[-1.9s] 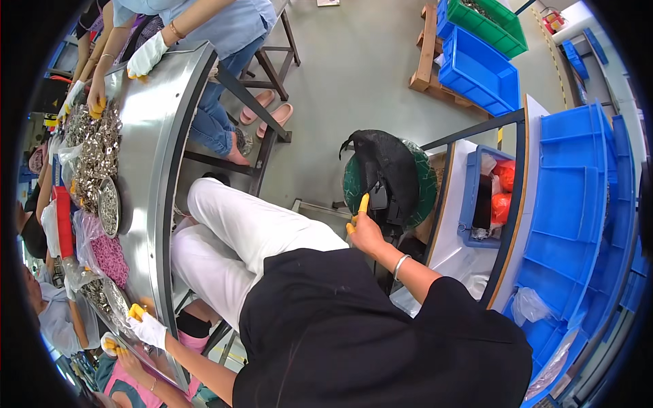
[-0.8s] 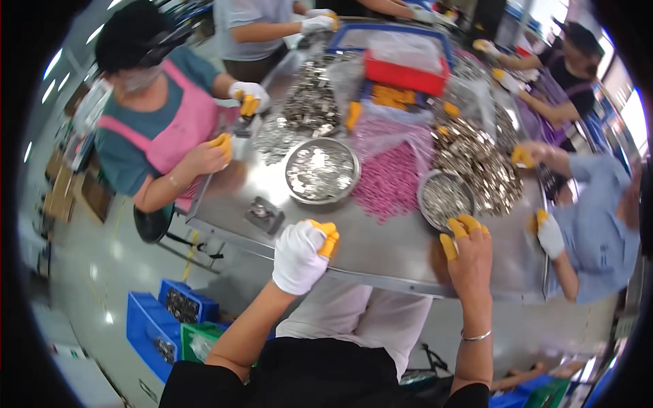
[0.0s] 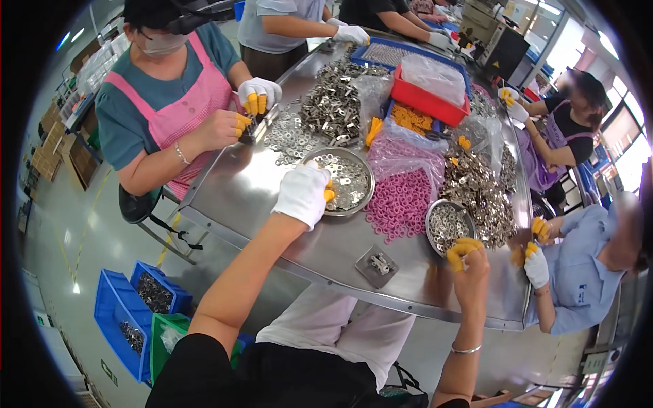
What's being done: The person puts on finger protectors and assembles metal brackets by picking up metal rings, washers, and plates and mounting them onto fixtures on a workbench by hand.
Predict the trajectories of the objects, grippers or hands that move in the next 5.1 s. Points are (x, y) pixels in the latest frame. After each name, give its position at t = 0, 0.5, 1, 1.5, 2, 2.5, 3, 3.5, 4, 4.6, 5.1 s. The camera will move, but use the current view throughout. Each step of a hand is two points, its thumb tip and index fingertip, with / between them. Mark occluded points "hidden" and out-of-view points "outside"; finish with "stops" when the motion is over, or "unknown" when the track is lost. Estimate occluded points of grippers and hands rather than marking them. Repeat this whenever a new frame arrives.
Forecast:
square metal fixture: hidden hidden hidden (303, 241) hidden hidden hidden hidden (354, 259) (394, 277) (394, 277)
left hand: (323, 185)/(321, 180) (375, 239)/(381, 232) (368, 266)/(373, 259) (365, 274)/(379, 262) (335, 242)/(348, 224) (331, 243)/(347, 218) (336, 252)/(353, 227) (302, 221)/(310, 206) (315, 231)/(319, 224) (324, 180)/(328, 169) (297, 176)/(302, 162)
right hand: (454, 255)/(454, 247) (388, 269)/(386, 259) (399, 253)/(401, 243) (378, 277)/(381, 268) (358, 261)/(362, 257) (352, 255)/(353, 254) (351, 268)/(360, 256) (397, 274)/(413, 255) (429, 252)/(438, 244) (425, 267)/(428, 258) (370, 272)/(370, 257)

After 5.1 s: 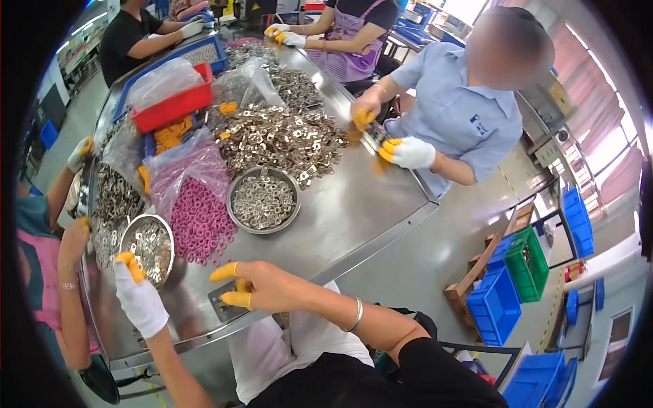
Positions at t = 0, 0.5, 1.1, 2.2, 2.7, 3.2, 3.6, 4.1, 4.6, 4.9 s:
square metal fixture: (230, 303) (230, 303) (230, 303) (230, 303) (223, 301) (267, 273) (361, 188) (361, 188) hidden hidden
left hand: (134, 270)/(127, 256) (175, 294)/(172, 282) (204, 296)/(203, 282) (244, 291)/(244, 279) (134, 340)/(126, 328) (160, 265)/(156, 260) (153, 263)/(146, 252) (201, 303)/(202, 290) (201, 300)/(201, 290) (217, 301)/(217, 294)
right hand: (233, 298)/(224, 285) (254, 267)/(252, 258) (265, 273)/(264, 267) (262, 292)/(252, 282) (259, 294)/(248, 285) (287, 265)/(276, 247) (282, 231)/(274, 215) (265, 258)/(261, 252) (234, 301)/(229, 296) (230, 279)/(224, 270)

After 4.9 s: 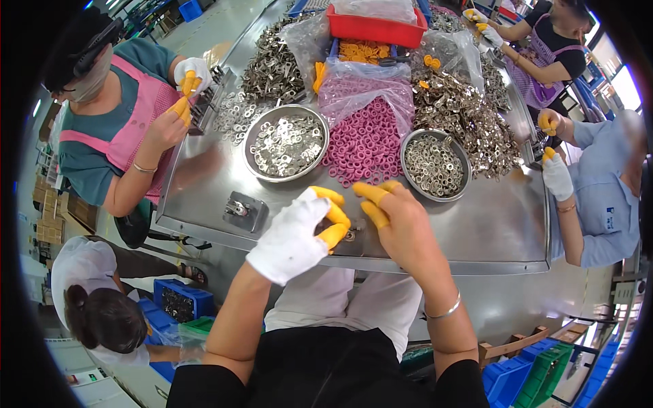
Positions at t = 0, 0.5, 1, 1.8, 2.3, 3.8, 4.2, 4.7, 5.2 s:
square metal fixture: (245, 211) (245, 211) (245, 211) (311, 223) (357, 242) stops
left hand: (333, 227)/(337, 221) (355, 224)/(354, 219) (338, 225)/(345, 212) (245, 185)/(255, 166) (231, 90)/(238, 80) (277, 94)/(250, 85) (258, 59)/(237, 55) (274, 123)/(253, 106) (241, 160)/(237, 146)
right hand: (359, 215)/(357, 203) (375, 236)/(378, 227) (364, 232)/(365, 220) (408, 222)/(424, 205) (454, 347)/(474, 346) (414, 369)/(446, 361) (412, 368)/(446, 360) (417, 365)/(446, 359) (421, 365)/(442, 354)

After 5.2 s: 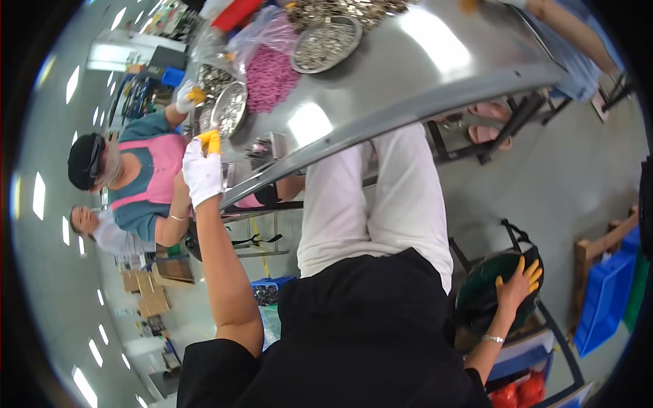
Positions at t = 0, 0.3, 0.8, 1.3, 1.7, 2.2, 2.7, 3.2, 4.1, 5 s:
square metal fixture: (265, 151) (265, 151) (265, 151) (265, 151) (265, 151) (265, 151) (261, 138) (263, 139) outside hidden
square metal fixture: hidden hidden (240, 173) (240, 173) (240, 173) (240, 173) (228, 164) (408, 16) stops
left hand: (211, 144)/(207, 138) (227, 164)/(229, 151) (231, 131)/(229, 126) (233, 126)/(233, 117) (268, 146)/(267, 132) (297, 142)/(299, 134) (231, 174)/(224, 160) (233, 148)/(229, 144) (256, 153)/(257, 144) (299, 132)/(298, 132)
right hand: (504, 281)/(524, 260) (524, 210)/(530, 196) (350, 67)/(343, 53) (310, 116)/(305, 110) (303, 134)/(296, 128) (321, 115)/(314, 105) (298, 141)/(291, 131) (297, 148)/(288, 129) (344, 55)/(338, 46) (320, 99)/(316, 90)

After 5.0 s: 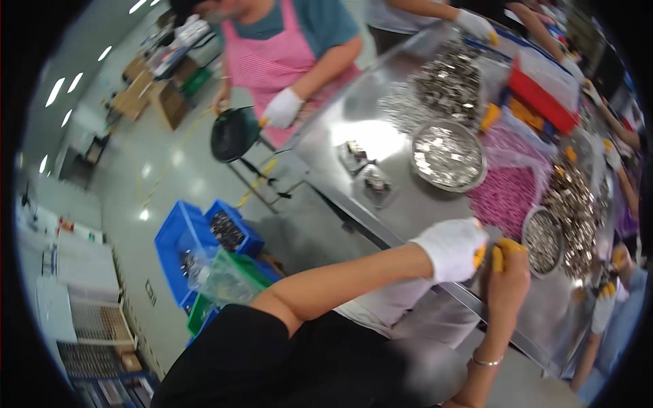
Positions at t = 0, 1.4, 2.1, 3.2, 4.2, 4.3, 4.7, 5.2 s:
square metal fixture: (375, 186) hidden (470, 268) stops
left hand: (470, 261)/(466, 255) (443, 235)/(436, 223) (449, 151)/(446, 153) (445, 149)/(445, 144) (461, 246)/(467, 240) (465, 251)/(471, 245) (464, 258)/(471, 253) (446, 230)/(457, 218)
right hand: (497, 253)/(501, 243) (533, 265)/(537, 255) (480, 273)/(479, 267) (507, 255)/(510, 242) (492, 277)/(498, 270) (491, 277)/(497, 270) (478, 279)/(485, 271) (469, 280)/(477, 268)

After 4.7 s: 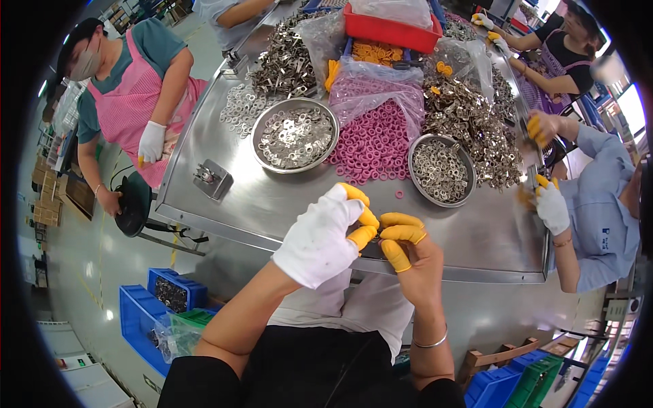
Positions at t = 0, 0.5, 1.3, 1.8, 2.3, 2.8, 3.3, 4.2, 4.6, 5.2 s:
square metal fixture: (371, 243) (362, 236) (429, 240) (528, 214) (528, 214) (528, 214) hidden hidden hidden hidden
left hand: (356, 229)/(362, 221) (323, 212)/(328, 194) (286, 164)/(284, 153) (287, 155)/(287, 145) (332, 226)/(337, 212) (334, 229)/(340, 222) (346, 229)/(349, 223) (281, 184)/(297, 158) (277, 168)/(290, 144) (303, 192)/(318, 171)
right hand: (382, 244)/(384, 233) (375, 247)/(375, 233) (429, 232)/(433, 214) (439, 203)/(441, 193) (359, 242)/(355, 233) (364, 241)/(359, 232) (396, 220)/(403, 210) (324, 214)/(330, 206) (353, 220)/(362, 213) (458, 346)/(465, 338)

